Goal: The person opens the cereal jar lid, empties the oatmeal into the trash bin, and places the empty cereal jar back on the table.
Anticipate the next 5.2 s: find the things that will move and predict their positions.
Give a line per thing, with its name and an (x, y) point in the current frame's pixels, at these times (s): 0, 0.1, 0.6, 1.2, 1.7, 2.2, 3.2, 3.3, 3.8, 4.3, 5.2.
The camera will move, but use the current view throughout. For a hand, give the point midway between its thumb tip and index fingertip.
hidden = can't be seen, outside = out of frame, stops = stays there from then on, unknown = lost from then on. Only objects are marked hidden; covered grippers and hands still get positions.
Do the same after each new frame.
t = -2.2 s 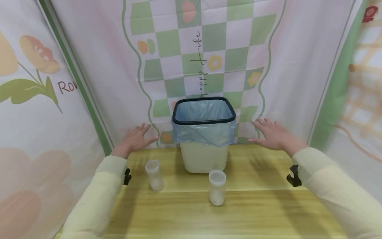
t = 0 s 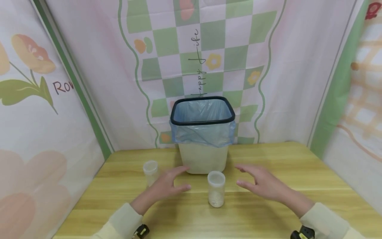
clear plastic cereal jar: (216, 193) (216, 193) (216, 193) (216, 193) (216, 193) (215, 193) (210, 197) (209, 198) (208, 199) stops
translucent round jar lid: (216, 178) (216, 178) (216, 178) (216, 178) (216, 178) (216, 179) (216, 182) (216, 183) (217, 184) stops
left hand: (197, 176) (200, 179) (213, 186) (222, 189) (227, 190) (226, 190) (221, 194) (220, 194) (219, 195) (219, 196) (218, 197)
right hand: (243, 174) (242, 176) (237, 181) (230, 180) (228, 180) (225, 181) (222, 182) (222, 182) (221, 183) (220, 185) (223, 183)

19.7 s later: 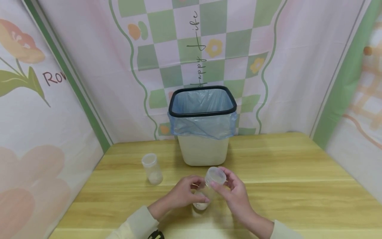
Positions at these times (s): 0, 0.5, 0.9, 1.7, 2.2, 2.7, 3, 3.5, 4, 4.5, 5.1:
translucent round jar lid: (216, 176) (222, 172) (228, 169) (233, 170) (237, 171) (240, 175) (239, 176) (240, 177) stops
right hand: (222, 176) (229, 171) (234, 168) (238, 169) (244, 170) (247, 174) (247, 177) (249, 180) (248, 180) stops

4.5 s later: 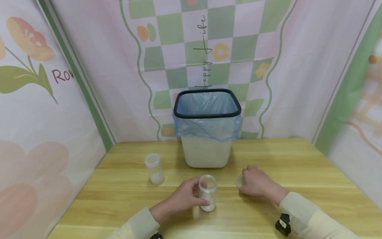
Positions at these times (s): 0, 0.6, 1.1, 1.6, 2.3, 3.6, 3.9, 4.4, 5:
left hand: (217, 195) (217, 193) (216, 190) (217, 187) (215, 188) (213, 187) stops
right hand: (250, 184) (248, 185) (247, 181) (237, 187) (227, 193) (221, 191) stops

